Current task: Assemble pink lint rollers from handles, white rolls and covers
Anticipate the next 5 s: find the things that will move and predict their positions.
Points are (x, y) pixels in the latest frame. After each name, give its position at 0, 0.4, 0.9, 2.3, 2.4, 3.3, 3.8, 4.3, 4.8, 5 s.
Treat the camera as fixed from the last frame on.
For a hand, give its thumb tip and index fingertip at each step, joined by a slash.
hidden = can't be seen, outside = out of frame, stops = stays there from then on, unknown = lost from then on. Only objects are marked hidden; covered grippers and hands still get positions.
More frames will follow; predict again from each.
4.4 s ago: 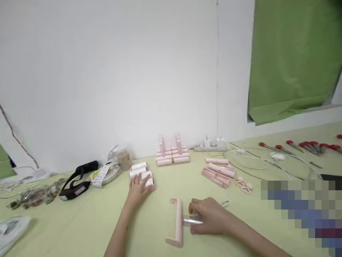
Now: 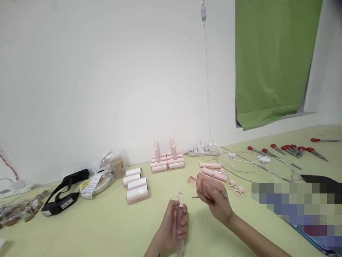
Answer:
slim metal pry tool: (209, 196) (192, 205) (195, 209) hidden hidden hidden hidden (210, 189) (201, 196) (202, 201)
clear tube handle: (180, 230) (184, 236) (181, 241) hidden hidden hidden hidden hidden hidden hidden
pink heart-loop cap: (181, 199) (188, 210) hidden hidden hidden hidden hidden hidden hidden hidden
pink roller frame: (175, 161) (175, 161) (175, 161) (174, 167) (173, 169) (179, 184) (175, 181) (180, 220) (186, 227) (185, 226)
clear tube handle: (174, 150) (174, 150) (174, 150) (175, 183) (177, 186) (178, 171) (177, 168) (204, 242) (207, 233) (204, 228)
pink heart-loop cap: (173, 141) (173, 141) (173, 141) (174, 197) (177, 198) (177, 160) (177, 157) (195, 188) (230, 244) (225, 234)
white lint roll: (176, 166) (176, 166) (176, 166) (174, 171) (172, 174) (177, 192) (173, 188) (171, 214) (177, 225) (175, 223)
clear roller cover: hidden hidden hidden hidden hidden (178, 200) (176, 199) (171, 191) stops
left hand: (180, 202)/(184, 212) (187, 208)/(193, 224) (194, 210)/(200, 232) (170, 193)/(169, 186) (167, 194)/(164, 186) (170, 199)/(163, 186) (171, 198)/(165, 189) (169, 189)/(180, 200) (180, 200)/(183, 199) (179, 199)/(181, 197)
right hand: (205, 184)/(214, 201) (182, 198)/(183, 206) (182, 198)/(193, 214) (178, 170)/(178, 166) (177, 175)/(176, 168) (177, 178)/(174, 181) (175, 173)/(170, 176) (192, 215)/(178, 219) (196, 188)/(193, 199) (196, 198)/(196, 203)

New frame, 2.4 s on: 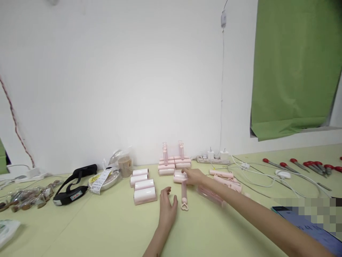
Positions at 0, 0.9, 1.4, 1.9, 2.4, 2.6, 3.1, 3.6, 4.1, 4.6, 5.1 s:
slim metal pry tool: hidden hidden hidden (226, 199) (216, 206) (217, 211) (211, 212) (205, 230) (201, 237) (212, 216) (206, 215)
pink roller frame: (181, 174) (189, 191) (185, 186) (191, 228) (197, 237) (195, 235) (193, 232) (187, 234) (188, 232) (194, 233) (194, 233)
clear tube handle: (184, 192) (188, 176) (187, 173) (218, 256) (220, 247) (217, 241) (215, 235) (197, 237) (207, 240) (217, 244) (215, 244)
pink heart-loop cap: (184, 205) (188, 164) (188, 162) (209, 196) outside (242, 252) (240, 244) (242, 249) (244, 255) outside outside
white lint roll: (180, 179) (187, 199) (183, 193) (182, 221) (187, 232) (185, 231) (184, 229) (179, 231) (180, 228) (171, 220) (174, 224)
clear roller cover: hidden (187, 206) (185, 205) (181, 196) stops
left hand: (175, 199)/(172, 190) (179, 204)/(171, 190) (179, 204)/(173, 194) (179, 194)/(190, 207) (191, 207)/(193, 206) (189, 205)/(190, 204) (185, 203)/(187, 201) (181, 202)/(182, 209) (183, 197)/(181, 203) (169, 195)/(174, 204) (177, 196)/(180, 206)
right hand: (185, 180)/(184, 173) (187, 183)/(183, 186) (185, 178)/(180, 180) (205, 224)/(190, 227) (210, 196)/(206, 208) (210, 207)/(209, 212) (205, 211)/(205, 212) (201, 230)/(197, 234) (197, 233)/(193, 234) (200, 211)/(197, 219) (199, 212)/(196, 222)

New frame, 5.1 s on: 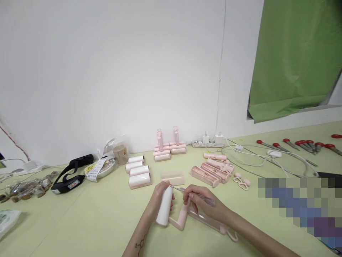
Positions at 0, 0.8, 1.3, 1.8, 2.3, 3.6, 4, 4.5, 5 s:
slim metal pry tool: (196, 196) (182, 155) (166, 182) (161, 169) (159, 171) (203, 170) (200, 202) (214, 191) (225, 175)
pink roller frame: (183, 213) (183, 213) (183, 213) (183, 213) (183, 213) (183, 213) (186, 212) (181, 202) (148, 186)
clear tube handle: (205, 220) (205, 220) (205, 220) (205, 220) (205, 220) (205, 220) (206, 221) (195, 201) (229, 184)
white lint roll: (165, 206) (170, 176) (166, 161) (142, 152) (130, 155) (174, 177) (161, 190) (134, 189) (134, 189)
clear roller cover: (173, 178) (173, 178) (173, 178) hidden hidden (176, 182) (162, 198) (135, 196) (135, 196)
round pink end plug: (169, 186) (162, 191) (158, 195) (158, 195) hidden hidden hidden hidden hidden
round pink end plug: hidden hidden hidden (157, 164) (159, 177) hidden hidden hidden hidden
left hand: (169, 180)/(172, 188) (169, 155)/(175, 166) (156, 149)/(163, 150) (121, 145)/(137, 141) (115, 141)/(130, 140) (183, 175)/(182, 171) (165, 193)/(165, 181) (171, 187)/(169, 187) (155, 171)/(152, 173)
right hand: (189, 194)/(186, 202) (177, 146)/(181, 156) (168, 173)/(168, 155) (158, 176)/(153, 171) (157, 184)/(157, 176) (195, 168)/(193, 169) (200, 221)/(200, 207) (196, 206)/(192, 200) (210, 170)/(206, 173)

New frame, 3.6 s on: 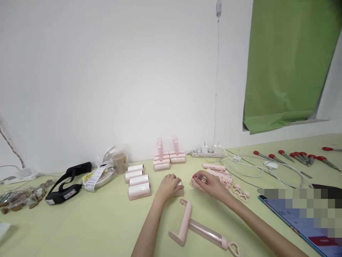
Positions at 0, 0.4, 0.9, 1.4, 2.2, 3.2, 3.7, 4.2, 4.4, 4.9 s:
slim metal pry tool: (204, 181) (201, 215) (215, 202) (225, 186) (204, 220) (201, 193) (201, 191) (196, 188) (194, 187) (193, 191)
pink roller frame: (185, 223) (187, 225) (182, 214) (149, 197) hidden (213, 216) stops
clear tube handle: (205, 233) (208, 235) (196, 213) (229, 194) (191, 222) (193, 207) (193, 204) hidden hidden hidden
pink heart-loop cap: (231, 248) (235, 248) hidden hidden (191, 193) (195, 199) (196, 196) (192, 191) (190, 190) (187, 194)
white lint roll: (175, 187) (160, 201) (134, 199) stops
clear roller cover: (177, 192) (162, 210) (135, 207) stops
left hand: (183, 185)/(182, 182) (166, 205)/(165, 191) (172, 198)/(170, 198) (156, 180)/(153, 183) (186, 184)/(195, 193) (199, 200)/(196, 193) (200, 200)/(196, 192) (196, 194)/(190, 187) (195, 195)/(189, 188) (186, 200)/(185, 187)
right hand: (195, 178)/(193, 179) (202, 234)/(201, 220) (197, 219)/(194, 212) (210, 180)/(206, 183) (205, 220)/(196, 215) (194, 190)/(202, 197) (194, 186)/(202, 193) (188, 182)/(196, 188) (186, 183)/(194, 190) (182, 187)/(192, 195)

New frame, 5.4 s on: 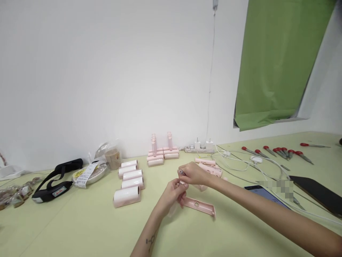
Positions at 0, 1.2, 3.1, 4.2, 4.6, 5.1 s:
slim metal pry tool: (184, 174) (195, 193) hidden (200, 222) (219, 186) (206, 200)
clear tube handle: (176, 202) (188, 205) hidden hidden hidden hidden
pink roller frame: (155, 158) (155, 158) (154, 159) (169, 210) (176, 210) (181, 217)
clear handle with heart loop: (154, 146) (154, 146) (154, 149) (197, 216) (202, 216) (205, 220)
white lint roll: (156, 163) (156, 163) (153, 164) (161, 210) (170, 208) (175, 212)
left hand: (188, 183)/(187, 185) (202, 205)/(202, 209) (197, 197)/(193, 186) (159, 183)/(170, 192) (176, 197)/(173, 192) (183, 202)/(180, 194)
right hand: (180, 177)/(185, 182) (193, 193)/(202, 197) (159, 162)/(160, 159) (189, 211)/(176, 204) (201, 180)/(199, 185) (193, 199)/(190, 201)

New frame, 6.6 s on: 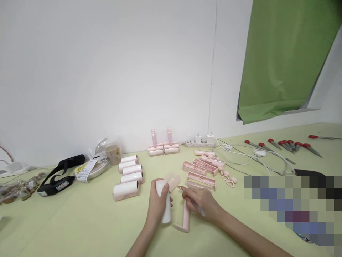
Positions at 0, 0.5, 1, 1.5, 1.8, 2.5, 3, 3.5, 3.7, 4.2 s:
slim metal pry tool: (196, 204) (195, 201) (194, 200) (192, 169) (185, 154) (190, 150) (205, 182) (197, 198) (204, 192) (221, 177)
pink roller frame: (186, 213) (187, 210) (187, 210) (187, 210) (187, 210) (187, 210) (187, 210) (179, 197) (180, 198) (143, 178)
clear handle with heart loop: hidden hidden hidden (211, 216) (211, 216) (211, 216) (211, 216) (193, 200) (195, 203) (209, 189)
white lint roll: (164, 201) (160, 203) (161, 204) (162, 190) (167, 172) (164, 163) (159, 192) (125, 202) stops
clear roller cover: (172, 181) (172, 181) (172, 181) (172, 181) (172, 181) (172, 181) (163, 199) (127, 210) stops
left hand: (167, 184)/(165, 183) (166, 184)/(167, 190) (166, 184)/(167, 191) (171, 172)/(167, 181) (177, 171)/(168, 171) (169, 166)/(164, 159) (157, 201)/(160, 184) (160, 194)/(158, 188) (189, 197)/(185, 197) (151, 173)/(150, 174)
right hand: (189, 198)/(185, 200) (186, 200)/(181, 205) (186, 198)/(182, 206) (184, 166)/(184, 168) (180, 150)/(185, 156) (193, 137)/(185, 136) (198, 181)/(196, 183) (197, 208)/(195, 203) (191, 206)/(189, 200) (207, 174)/(202, 175)

